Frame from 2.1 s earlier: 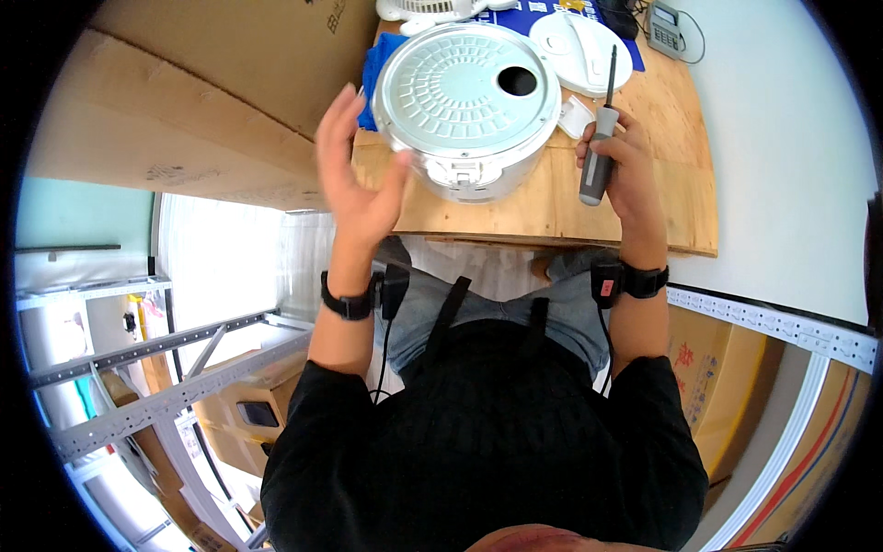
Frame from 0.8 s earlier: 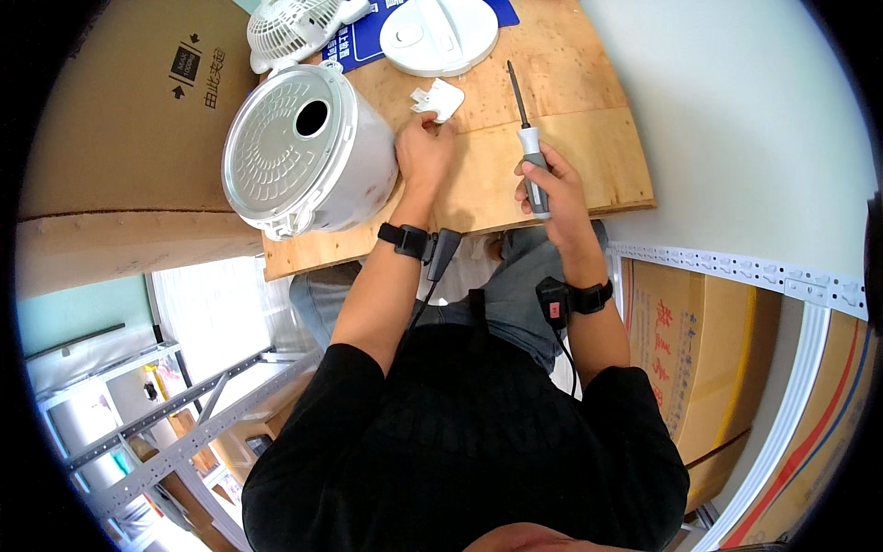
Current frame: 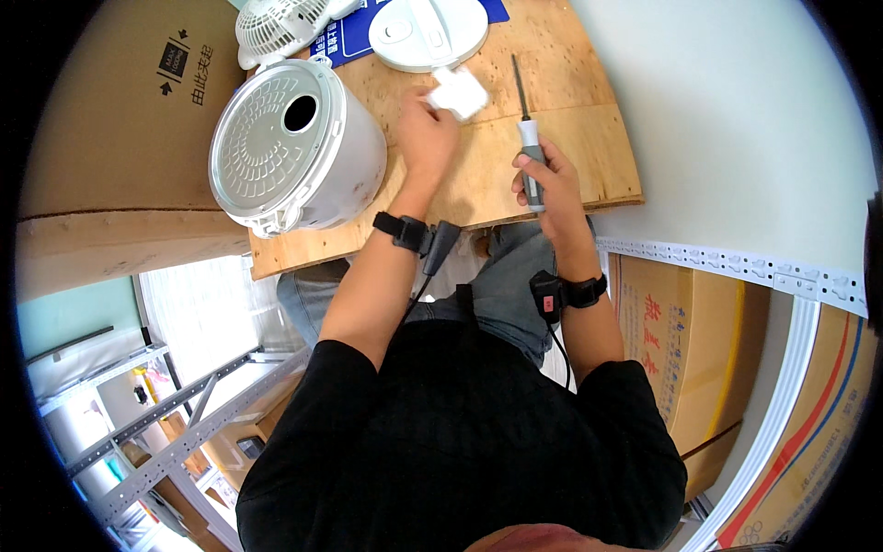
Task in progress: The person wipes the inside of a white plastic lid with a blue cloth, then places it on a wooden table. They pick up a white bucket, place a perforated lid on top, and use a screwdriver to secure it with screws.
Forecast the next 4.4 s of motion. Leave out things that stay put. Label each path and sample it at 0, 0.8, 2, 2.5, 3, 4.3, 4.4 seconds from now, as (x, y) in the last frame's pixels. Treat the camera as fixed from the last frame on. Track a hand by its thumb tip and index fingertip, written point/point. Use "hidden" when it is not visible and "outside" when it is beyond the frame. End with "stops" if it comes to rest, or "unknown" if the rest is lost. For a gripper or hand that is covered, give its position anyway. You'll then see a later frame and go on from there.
gray-handled screwdriver: (528, 132) (527, 129) (499, 125) (493, 126) (491, 128) (499, 126) (491, 127)
small white plastic clip: (458, 92) (514, 113) stops
left hand: (439, 110)/(425, 91) (488, 139)/(483, 124) (419, 155)/(411, 151) (422, 131)/(414, 113) (408, 148)/(398, 128) (426, 103)/(432, 106) (418, 110)/(427, 109)
right hand: (520, 158)/(521, 136) (514, 155)/(522, 132) (487, 153)/(497, 129) (482, 154)/(494, 128) (479, 159)/(492, 131) (489, 161)/(504, 132) (493, 169)/(503, 136)

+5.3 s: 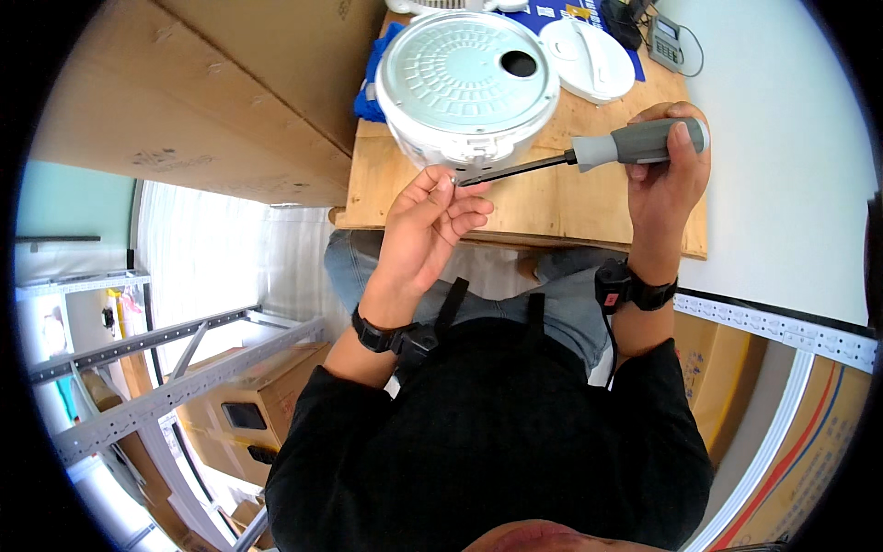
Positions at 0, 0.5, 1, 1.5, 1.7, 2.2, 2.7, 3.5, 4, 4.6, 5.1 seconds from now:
gray-handled screwdriver: (590, 152) (545, 125) (548, 41) (538, 23) (508, 39) (508, 43) (493, 35) (499, 49) (492, 39) (499, 46) (489, 45)
small metal screw: (455, 182) (413, 164) (410, 112) (477, 121) (476, 128) (479, 126) (502, 124) (514, 122) (522, 121) (515, 125) (509, 128)
left hand: (441, 178)/(453, 178) (398, 164)/(414, 161) (398, 113)/(409, 112) (466, 119)/(476, 96) (466, 126)/(479, 110) (477, 118)/(484, 99) (481, 105)/(487, 91) (483, 105)/(475, 105) (470, 109)/(466, 116) (476, 114)/(468, 115) (480, 110)/(472, 113)
right hand: (678, 118)/(672, 110) (633, 84)/(631, 79) (634, 10)/(627, 6) outside outside outside outside outside outside outside outside

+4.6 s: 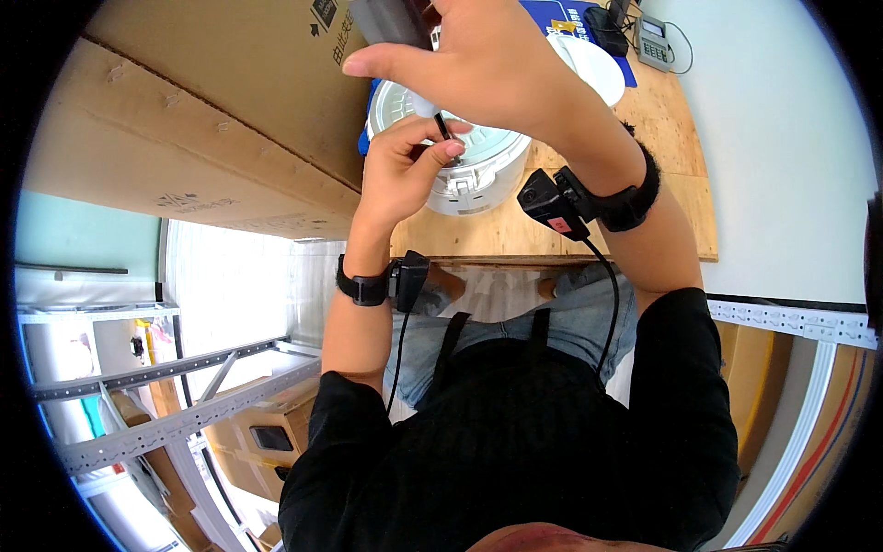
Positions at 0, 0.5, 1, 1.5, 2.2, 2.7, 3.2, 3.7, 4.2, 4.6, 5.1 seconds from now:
gray-handled screwdriver: (424, 99) (430, 93) (430, 95) (438, 86) (558, 34) (641, 126) (639, 137) (645, 126) (598, 57) (536, 32) (532, 38)
small metal screw: hidden hidden hidden hidden hidden hidden hidden (577, 170) (504, 160) (449, 122) (444, 121)
left hand: (458, 147)/(451, 149) (460, 143)/(453, 147) (453, 140)/(447, 142) (453, 135)/(457, 140) (456, 157)/(451, 135) (573, 184)/(561, 170) (571, 168)/(564, 167) (578, 169)/(578, 170) (502, 167)/(510, 150) (446, 127)/(444, 119) (449, 125)/(441, 121)
right hand: (370, 50)/outside (375, 36)/outside (381, 37)/outside (394, 31)/outside outside (652, 96)/(678, 71) (651, 109)/(674, 87) (662, 97)/(684, 74) (644, 2)/outside outside outside

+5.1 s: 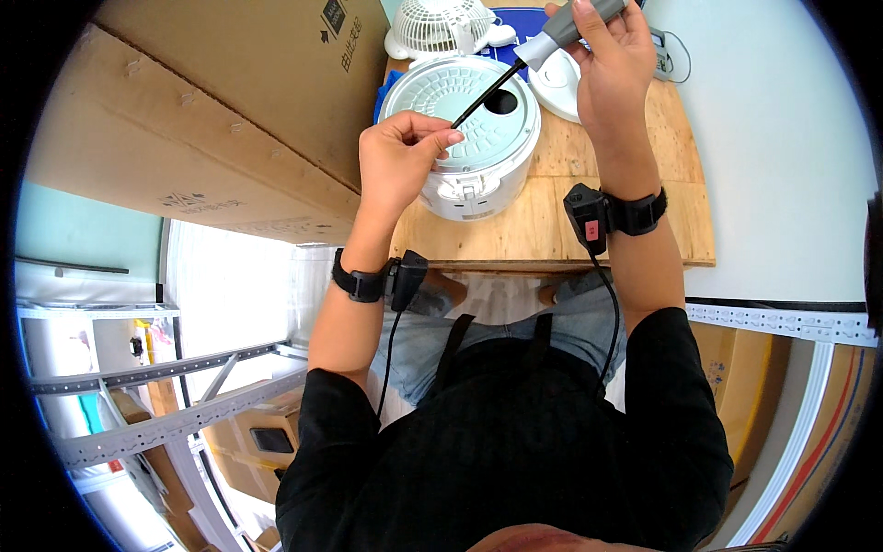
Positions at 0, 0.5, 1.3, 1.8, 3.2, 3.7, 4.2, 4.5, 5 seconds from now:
gray-handled screwdriver: (537, 50) (525, 47) (518, 51) (533, 47) (542, 62) (544, 68) (546, 63) (545, 56) (541, 63)
small metal screw: (451, 128) (435, 112) (432, 112) (455, 120) (522, 126) hidden hidden hidden hidden
left hand: (455, 132)/(447, 128) (440, 117)/(432, 108) (436, 115)/(425, 110) (458, 125)/(451, 115) (525, 127)/(521, 116) (533, 111)/(529, 104) (530, 114)/(528, 107) (531, 113)/(533, 113) (529, 116)/(531, 115)
right hand: (580, 1)/outside (577, 6)/outside (569, 15)/outside (575, 3)/outside (517, 12)/outside (515, 6)/outside outside outside outside

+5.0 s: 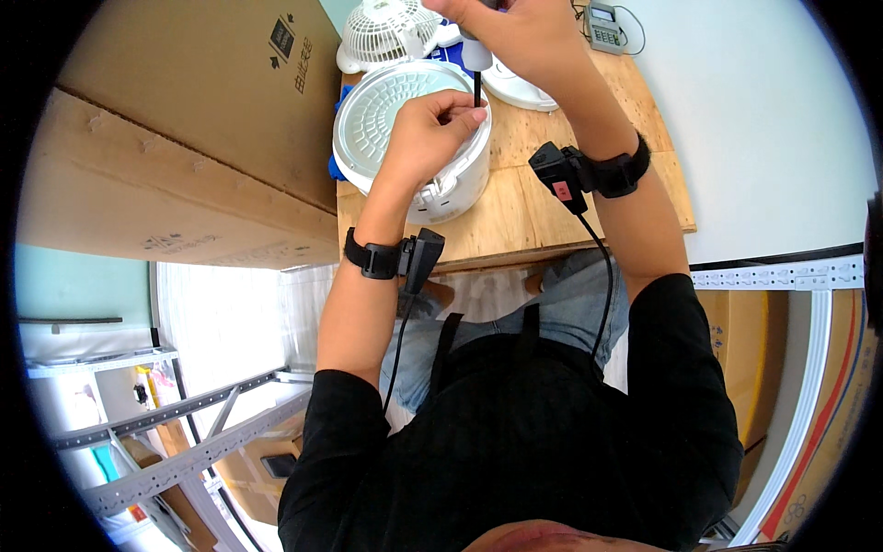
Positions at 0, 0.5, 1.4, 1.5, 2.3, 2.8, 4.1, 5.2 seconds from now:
gray-handled screwdriver: (476, 54) (481, 52) (481, 52) (482, 52) (469, 50) (473, 50) (517, 19) (508, 94)
left hand: (480, 110)/(483, 108) (481, 110)/(484, 109) (484, 110)/(485, 113) (485, 109)/(486, 112) (483, 108)/(483, 112) (481, 107)/(483, 110) (481, 148)/(463, 118) (370, 171)/(392, 153)
right hand: outside outside outside outside (445, 1)/outside (451, 3)/outside outside (460, 78)/(468, 33)

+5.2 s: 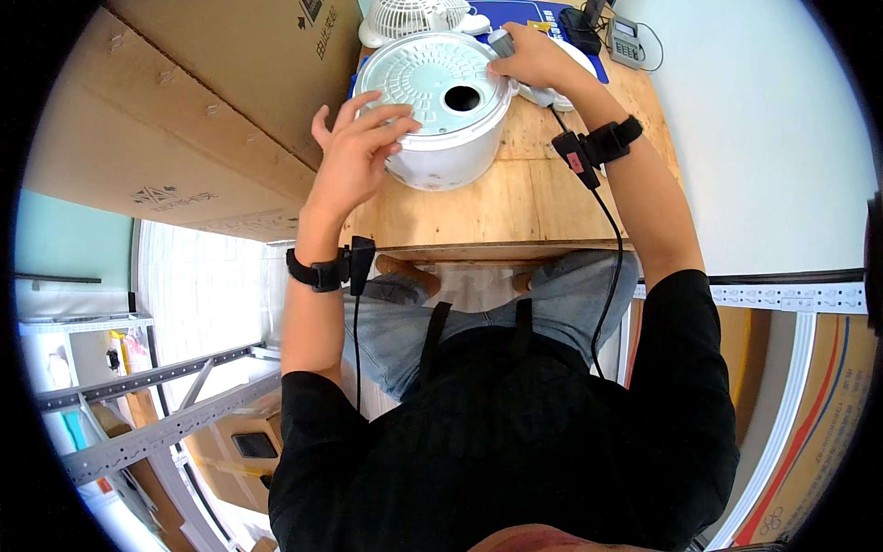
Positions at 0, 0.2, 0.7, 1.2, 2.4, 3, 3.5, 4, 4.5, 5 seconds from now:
gray-handled screwdriver: (533, 88) (537, 100) (535, 119) (597, 101) (609, 102) (520, 45) (511, 51) (517, 23) (504, 25) (498, 27)
white bucket with perforated lid: (436, 105) (439, 98) (445, 91) (448, 83) stops
small metal screw: hidden hidden hidden hidden (536, 169) (460, 127) (454, 136) (466, 113) (474, 99) (484, 98)
left hand: (389, 142)/(415, 126) (375, 129)/(395, 108) (435, 128)/(406, 84) (487, 165)/(482, 136) (535, 171)/(531, 170) (458, 141)/(457, 118) (454, 138)/(457, 115) (461, 112)/(464, 92) (468, 97)/(468, 83) (458, 97)/(473, 84)
right hand: (489, 66)/(502, 25) (489, 76)/(509, 38) (488, 82)/(514, 61) (571, 59)/(588, 48) (607, 67)/(619, 48) outside outside outside outside outside

